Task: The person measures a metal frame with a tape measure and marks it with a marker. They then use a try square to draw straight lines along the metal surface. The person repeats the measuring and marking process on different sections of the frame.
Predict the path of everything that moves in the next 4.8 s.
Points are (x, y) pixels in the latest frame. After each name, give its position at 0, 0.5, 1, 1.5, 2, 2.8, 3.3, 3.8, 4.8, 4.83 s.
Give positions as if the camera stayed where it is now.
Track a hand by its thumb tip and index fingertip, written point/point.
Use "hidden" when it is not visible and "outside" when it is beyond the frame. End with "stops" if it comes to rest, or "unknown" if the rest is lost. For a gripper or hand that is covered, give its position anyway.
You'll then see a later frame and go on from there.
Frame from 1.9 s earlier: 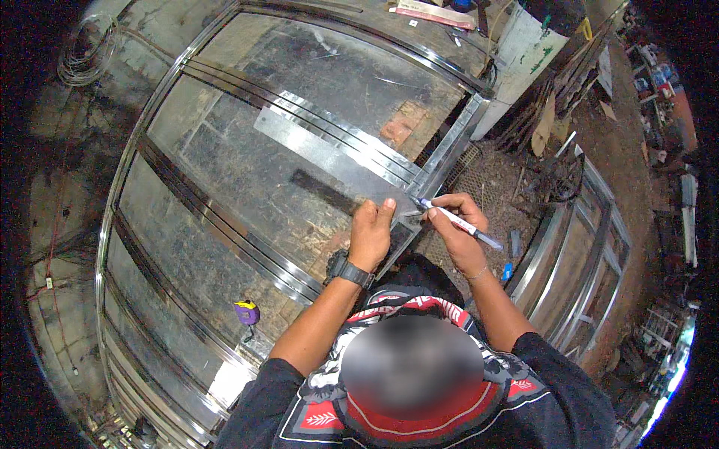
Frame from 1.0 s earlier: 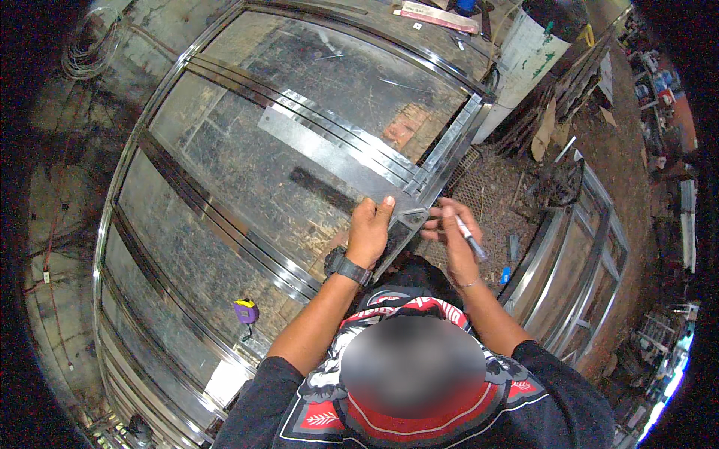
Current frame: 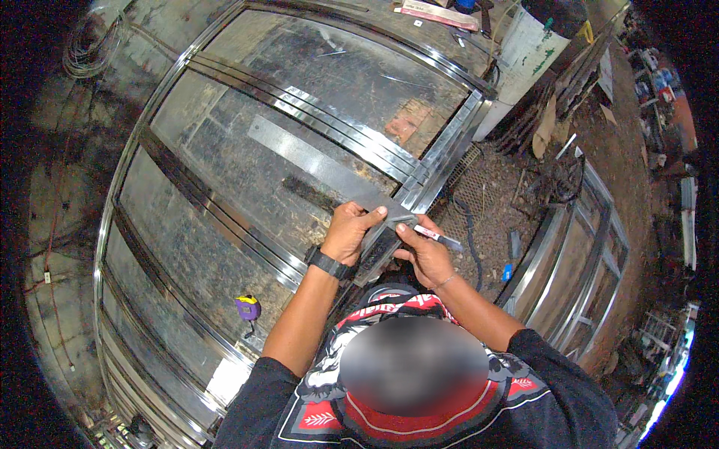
steel try square: (340, 180) (340, 179) (341, 179) (339, 179) (339, 177) (337, 174) (350, 171) (337, 201) (334, 211) (335, 211)
white and blue marker: (437, 237) (437, 236) (438, 238) (442, 223) (442, 221) (425, 227) (437, 214) (416, 241) (416, 278) (417, 278)
long narrow metal bar: (402, 195) (402, 195) (402, 195) (402, 195) (402, 195) (402, 195) (343, 266) (361, 249) (397, 236) (398, 236)
left hand: (385, 209)/(386, 211) (382, 208)/(386, 209) (383, 207)/(385, 212) (384, 208)/(386, 210) (382, 208)/(384, 207) (376, 200)/(378, 203) (334, 270)/(335, 269) (353, 252)/(351, 253) (375, 242)/(366, 264) (376, 242)/(367, 264)
right hand: (402, 226)/(402, 218) (402, 225)/(400, 219) (416, 219)/(407, 218) (420, 214)/(426, 208) (419, 213)/(424, 208) (393, 220)/(390, 210) (402, 207)/(397, 202) (383, 239)/(375, 231) (399, 249)/(395, 240) (400, 248)/(396, 239)

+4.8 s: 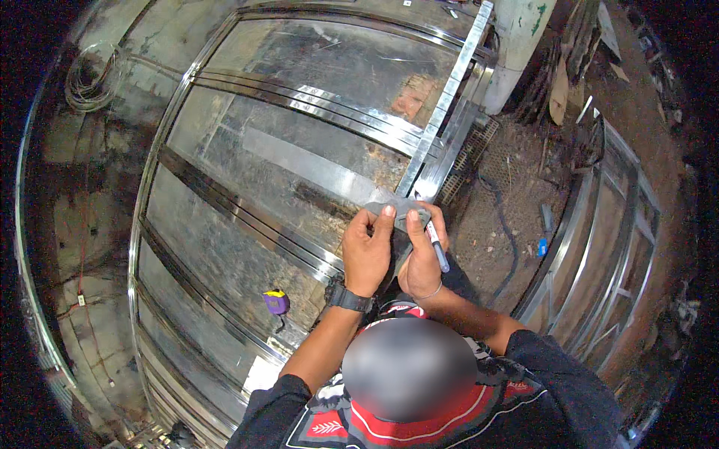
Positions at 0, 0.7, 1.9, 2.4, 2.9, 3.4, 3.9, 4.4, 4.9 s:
steel try square: (344, 183) (334, 171) (333, 170) (332, 168) (336, 170) (330, 178) stops
white and blue marker: (436, 244) (438, 234) (484, 213) (457, 216) (465, 220) (440, 237) stops
long narrow metal bar: (402, 193) (397, 176) (395, 178) (396, 177) (396, 177) (387, 190) stops
left hand: (389, 210)/(383, 235) (389, 197)/(375, 228) (388, 197)/(373, 231) (391, 197)/(374, 229) (390, 196)/(373, 229) (382, 207)/(386, 211) stops
right hand: (414, 212)/(409, 205) (415, 202)/(413, 195) (486, 201)/(483, 186) (432, 209)/(441, 203) (446, 203)/(444, 186) (403, 223)/(402, 214) stops

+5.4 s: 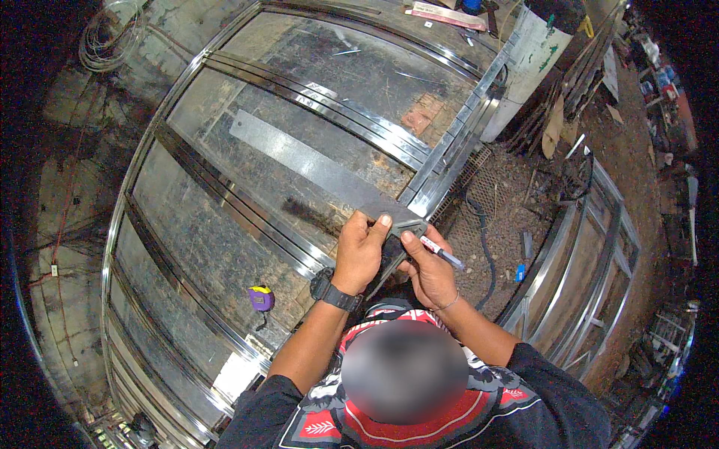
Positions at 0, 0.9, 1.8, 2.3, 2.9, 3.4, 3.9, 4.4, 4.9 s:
steel try square: (338, 181) (337, 182) (340, 181) (321, 198) (317, 196) (327, 191) stops
white and blue marker: (440, 251) (471, 231) (448, 244) (417, 253) (411, 249) (434, 254) stops
long narrow metal bar: (406, 199) (406, 199) (408, 198) (380, 216) (381, 204) (395, 210) stops
left hand: (386, 218)/(389, 217) (390, 218)/(393, 215) (390, 220)/(392, 216) (361, 241)/(363, 238) (362, 229)/(359, 239) (373, 228)/(374, 232) (372, 227)/(371, 222) stops
right hand: (407, 235)/(404, 223) (447, 223)/(438, 212) (423, 230)/(419, 223) (384, 246)/(386, 245) (381, 242)/(387, 230) (399, 244)/(396, 234) stops

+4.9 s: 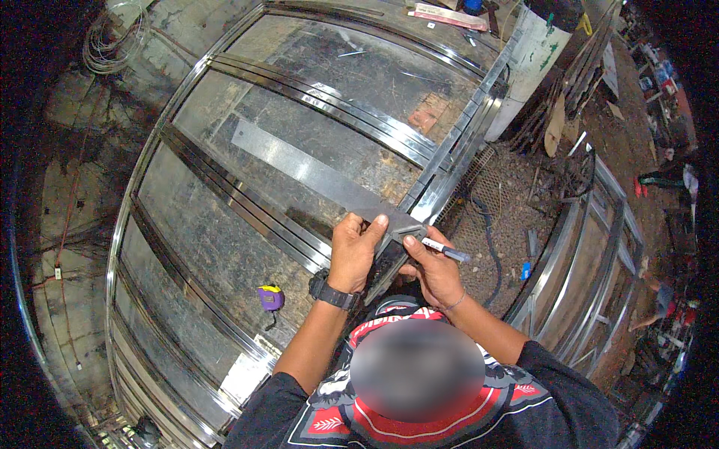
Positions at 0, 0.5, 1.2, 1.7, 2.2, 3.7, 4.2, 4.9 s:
steel try square: (336, 186) (334, 188) (334, 188) (332, 198) (320, 201) (334, 228) (332, 221) (331, 218)
white and blue marker: (445, 249) (473, 250) (454, 240) (422, 246) (404, 247) (419, 289) (425, 290) (428, 290)
long narrow metal bar: (406, 204) (405, 206) (407, 206) (390, 209) (384, 209) (389, 239) (396, 235) (396, 235)
left hand: (386, 217)/(385, 219) (386, 220)/(386, 220) (387, 219)/(385, 220) (373, 225)/(367, 235) (364, 229)/(363, 231) (360, 271)/(364, 266) (377, 262)/(373, 269) (380, 255)/(371, 273)
right hand: (409, 238)/(407, 229) (459, 230)/(450, 224) (438, 235)/(437, 224) (402, 242)/(399, 232) (377, 248)/(368, 234) (387, 274)/(380, 266) (393, 274)/(388, 263) (396, 273)/(391, 259)

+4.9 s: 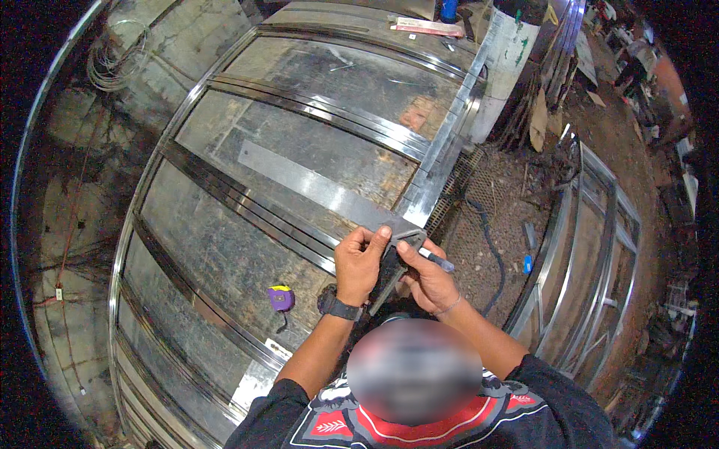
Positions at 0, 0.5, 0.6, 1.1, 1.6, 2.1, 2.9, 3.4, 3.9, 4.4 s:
white and blue marker: (436, 259) (435, 258) (438, 259) (469, 251) (449, 244) (466, 256) (426, 242) (426, 237) (428, 236) (431, 241)
left hand: (387, 229)/(380, 249) (386, 229)/(380, 248) (387, 229)/(381, 249) (389, 231)/(379, 251) (388, 233)/(378, 252) (387, 233)/(377, 252) (381, 229)/(374, 243) (365, 254)/(357, 257) (361, 265)/(358, 267) (360, 281)/(358, 280)
right hand: (404, 245)/(397, 236) (405, 243)/(396, 235) (410, 243)/(400, 239) (452, 236)/(447, 213) (429, 239)/(432, 232) (446, 242)/(448, 231) (392, 245)/(386, 236) (392, 243)/(386, 236) (392, 241)/(383, 235) (399, 240)/(392, 234)

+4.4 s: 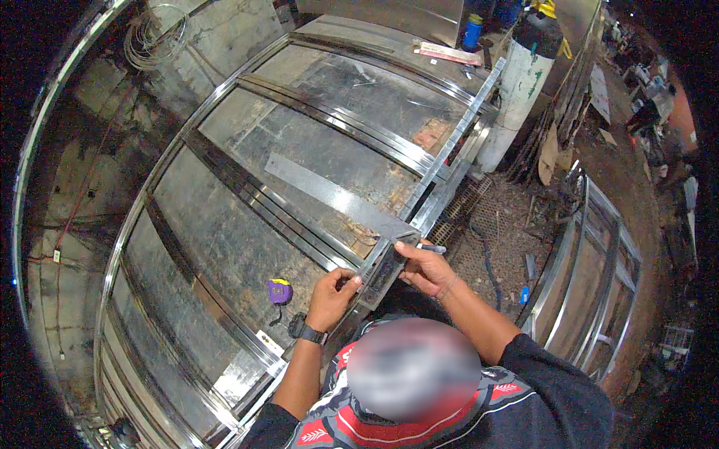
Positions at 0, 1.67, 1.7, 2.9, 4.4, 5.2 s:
steel try square: (352, 205) (359, 215) (357, 215) (316, 226) stops
white and blue marker: (430, 248) (423, 267) (422, 268) (407, 285) (413, 279) (407, 272)
long narrow metal bar: (404, 216) (370, 261) (369, 261) (378, 244) stops
left hand: (359, 279)/(357, 280) (358, 276)/(361, 273) (358, 277)/(362, 274) (366, 255)/(367, 261) (364, 250)/(360, 265) (363, 252)/(363, 259)
right hand: (400, 244)/(394, 238) (395, 260)/(389, 252) (394, 263)/(388, 255) (373, 274)/(373, 266) (399, 275)/(399, 263) (381, 267)/(381, 255)

